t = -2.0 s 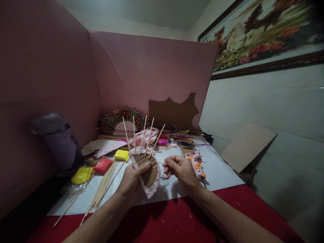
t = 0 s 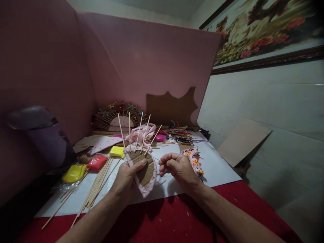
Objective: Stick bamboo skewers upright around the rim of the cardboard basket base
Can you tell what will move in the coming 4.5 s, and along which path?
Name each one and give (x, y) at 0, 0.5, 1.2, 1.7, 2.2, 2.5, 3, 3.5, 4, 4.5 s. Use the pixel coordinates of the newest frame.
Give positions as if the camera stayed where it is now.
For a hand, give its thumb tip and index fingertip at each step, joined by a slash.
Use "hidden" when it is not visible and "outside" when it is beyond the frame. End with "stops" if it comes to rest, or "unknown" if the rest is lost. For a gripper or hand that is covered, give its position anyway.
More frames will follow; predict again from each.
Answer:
fabric-edged cardboard base with skewers: (143, 171) (143, 172) (147, 175) (147, 175) (151, 180) stops
bamboo skewer: (153, 140) (153, 140) (161, 141) (161, 142) (172, 150) stops
left hand: (148, 160)/(149, 158) (148, 160)/(150, 157) (153, 163)/(156, 161) (153, 163)/(156, 162) (160, 170)/(163, 167) stops
right hand: (164, 162)/(163, 162) (163, 157)/(162, 160) (160, 158)/(163, 162) (169, 147)/(164, 160) (166, 149)/(169, 153) stops

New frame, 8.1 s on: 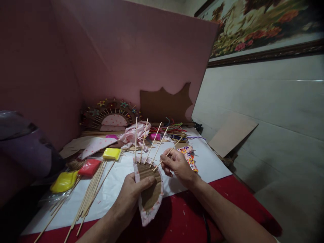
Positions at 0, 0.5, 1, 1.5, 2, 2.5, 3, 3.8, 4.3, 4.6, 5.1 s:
bamboo skewer: (168, 154) (168, 154) (167, 155) (168, 154) (168, 154) (168, 154) (168, 154) (170, 153) (169, 153) (168, 152) (163, 147)
right hand: (162, 155)/(165, 157) (161, 155)/(165, 158) (161, 155)/(165, 158) (161, 155)/(165, 158) (162, 155)/(165, 157) (161, 155)/(165, 158) (162, 155)/(165, 158) (163, 155)/(165, 155) (163, 154)/(165, 156) (172, 148)/(163, 156) (163, 156)/(162, 163)

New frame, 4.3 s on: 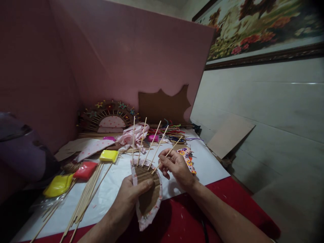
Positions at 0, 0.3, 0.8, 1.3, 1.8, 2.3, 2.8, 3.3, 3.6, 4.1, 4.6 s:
fabric-edged cardboard base with skewers: (147, 192) (147, 191) (144, 188) (141, 184) (141, 184) (145, 187) (148, 191) stops
bamboo skewer: (167, 155) (166, 154) (161, 149) (153, 143) (154, 143) (161, 146) (167, 153) stops
left hand: (155, 180)/(158, 176) (155, 179)/(158, 176) (152, 175)/(155, 172) (147, 170)/(149, 169) (147, 170)/(150, 168) (151, 174)/(154, 173) (156, 179)/(159, 177) stops
right hand: (161, 156)/(162, 157) (169, 150)/(161, 158) (161, 158)/(159, 166) (160, 156)/(161, 164) (161, 160)/(161, 160) (162, 156)/(162, 162) (163, 156)/(164, 162) stops

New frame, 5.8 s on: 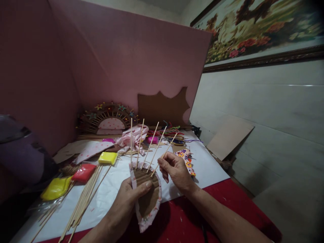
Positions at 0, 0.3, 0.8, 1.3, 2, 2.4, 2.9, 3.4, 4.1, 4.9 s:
fabric-edged cardboard base with skewers: (146, 193) (147, 193) (147, 193) (146, 193) (146, 193) (146, 194) (147, 193) (144, 190) (137, 189) (140, 190)
floral hot glue gun: (187, 159) (187, 159) (187, 159) (187, 159) (187, 159) (187, 159) (187, 159) (187, 159) (187, 159) (194, 149)
bamboo skewer: (164, 155) (164, 155) (164, 154) (164, 155) (164, 154) (164, 154) (164, 153) (157, 149) (150, 144) (153, 147)
left hand: (154, 182)/(157, 179) (154, 181)/(157, 179) (154, 182)/(157, 179) (154, 182)/(157, 179) (154, 182)/(157, 179) (154, 182)/(157, 179) (154, 181)/(158, 175) (151, 177)/(153, 174) (144, 175)/(145, 171) (146, 177)/(148, 173)
right hand: (160, 158)/(163, 165) (160, 159)/(163, 166) (160, 159)/(163, 166) (159, 159)/(163, 165) (159, 159)/(163, 165) (160, 159)/(163, 166) (166, 155)/(158, 166) (162, 156)/(164, 161) (186, 142)/(190, 152) (187, 156)/(190, 155)

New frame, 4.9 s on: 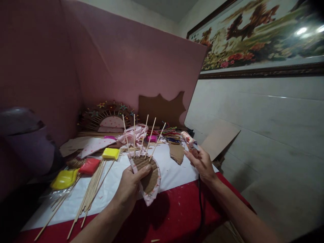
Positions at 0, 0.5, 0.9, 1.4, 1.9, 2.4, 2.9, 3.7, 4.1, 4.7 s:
floral hot glue gun: (191, 144) (175, 159) (177, 161) (175, 162) (177, 166) (176, 164) (177, 165) (180, 161) stops
right hand: (185, 151)/(187, 150) (173, 169)/(179, 180) (175, 170)/(177, 176) (174, 173)/(177, 181) (176, 177)/(187, 183) (176, 174)/(179, 181) (177, 175)/(182, 182) (178, 171)/(192, 178) stops

